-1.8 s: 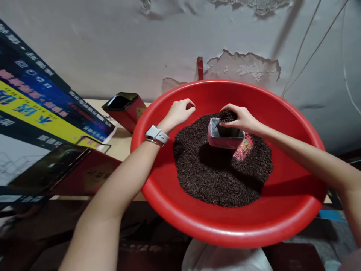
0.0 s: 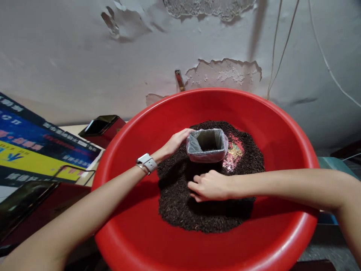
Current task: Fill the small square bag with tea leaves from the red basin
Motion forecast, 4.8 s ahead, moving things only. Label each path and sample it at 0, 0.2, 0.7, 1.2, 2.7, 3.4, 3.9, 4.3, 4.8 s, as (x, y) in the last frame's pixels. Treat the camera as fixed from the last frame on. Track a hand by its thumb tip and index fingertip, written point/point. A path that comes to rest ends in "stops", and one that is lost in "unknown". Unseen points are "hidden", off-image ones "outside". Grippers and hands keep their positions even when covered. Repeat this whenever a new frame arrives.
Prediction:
square tin lined with a plastic bag: (207, 146) (208, 144) (206, 158) (207, 159) (206, 159) (206, 159) (208, 153) (207, 159) (207, 159)
left hand: (191, 131)/(196, 132) (196, 139)/(195, 140) (199, 146)/(193, 147) stops
right hand: (192, 195)/(193, 188) (188, 162)/(189, 155) (203, 237)/(194, 213) (204, 223)/(197, 209) (207, 230)/(200, 207) (204, 222)/(204, 204) (186, 184)/(189, 174) (195, 221)/(191, 211) (212, 232)/(201, 206)

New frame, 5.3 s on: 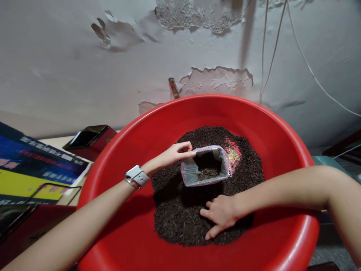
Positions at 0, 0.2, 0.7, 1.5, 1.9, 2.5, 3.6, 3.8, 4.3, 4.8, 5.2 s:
square tin lined with a plastic bag: (205, 166) (205, 167) (204, 166) (204, 166) (204, 166) (205, 166) (204, 159) (205, 166) stops
right hand: (205, 244)/(203, 215) (205, 241)/(206, 218) (200, 235)/(200, 222) (203, 243)/(186, 217) (216, 249)/(195, 231) (226, 239)/(208, 212) (196, 172)/(191, 167) (193, 223)/(193, 216) (216, 247)/(196, 220) (210, 242)/(199, 217) (211, 240)/(201, 215)

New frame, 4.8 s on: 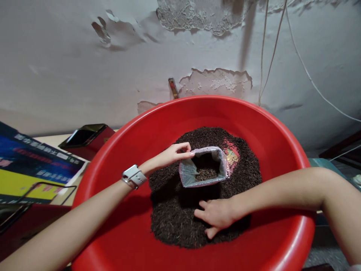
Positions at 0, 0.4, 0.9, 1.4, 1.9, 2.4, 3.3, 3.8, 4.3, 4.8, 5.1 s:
right hand: (206, 243)/(196, 218) (207, 241)/(198, 216) (198, 236)/(198, 220) (190, 171)/(191, 162) (206, 242)/(194, 228) (204, 237)/(203, 220) (190, 173)/(190, 168) (220, 230)/(216, 212) (219, 231)/(211, 207) stops

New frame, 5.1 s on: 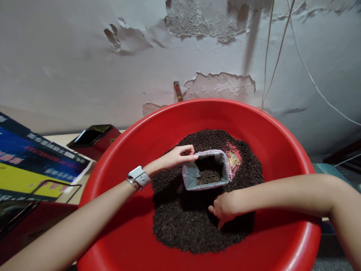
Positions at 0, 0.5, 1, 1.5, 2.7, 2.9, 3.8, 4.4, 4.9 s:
right hand: (220, 235)/(214, 211) (217, 235)/(208, 210) (210, 257)/(206, 222) (185, 223)/(184, 214) (213, 254)/(200, 225) (212, 255)/(199, 226) (191, 249)/(192, 235) (207, 263)/(194, 247) (211, 254)/(200, 233)

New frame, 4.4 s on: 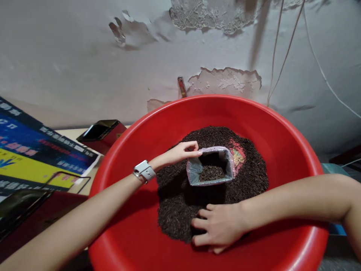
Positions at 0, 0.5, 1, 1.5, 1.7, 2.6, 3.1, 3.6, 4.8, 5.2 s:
right hand: (210, 256)/(197, 241) (214, 248)/(203, 228) (213, 247)/(193, 242) (215, 251)/(203, 235) (213, 248)/(204, 238) (211, 246)/(208, 235) (212, 245)/(212, 238) (210, 247)/(216, 238) (229, 239)/(226, 219) (223, 249)/(202, 230)

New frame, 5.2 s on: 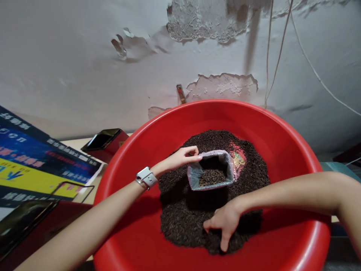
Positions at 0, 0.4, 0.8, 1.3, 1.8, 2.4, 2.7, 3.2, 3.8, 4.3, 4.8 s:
right hand: (227, 253)/(206, 235) (197, 226)/(187, 210) (196, 200)/(194, 198) (227, 248)/(204, 231) (224, 250)/(207, 227) (200, 191)/(192, 190) (204, 236)/(196, 231) (226, 250)/(203, 230) (222, 257)/(207, 244) (200, 183)/(196, 180) (216, 262)/(197, 237)

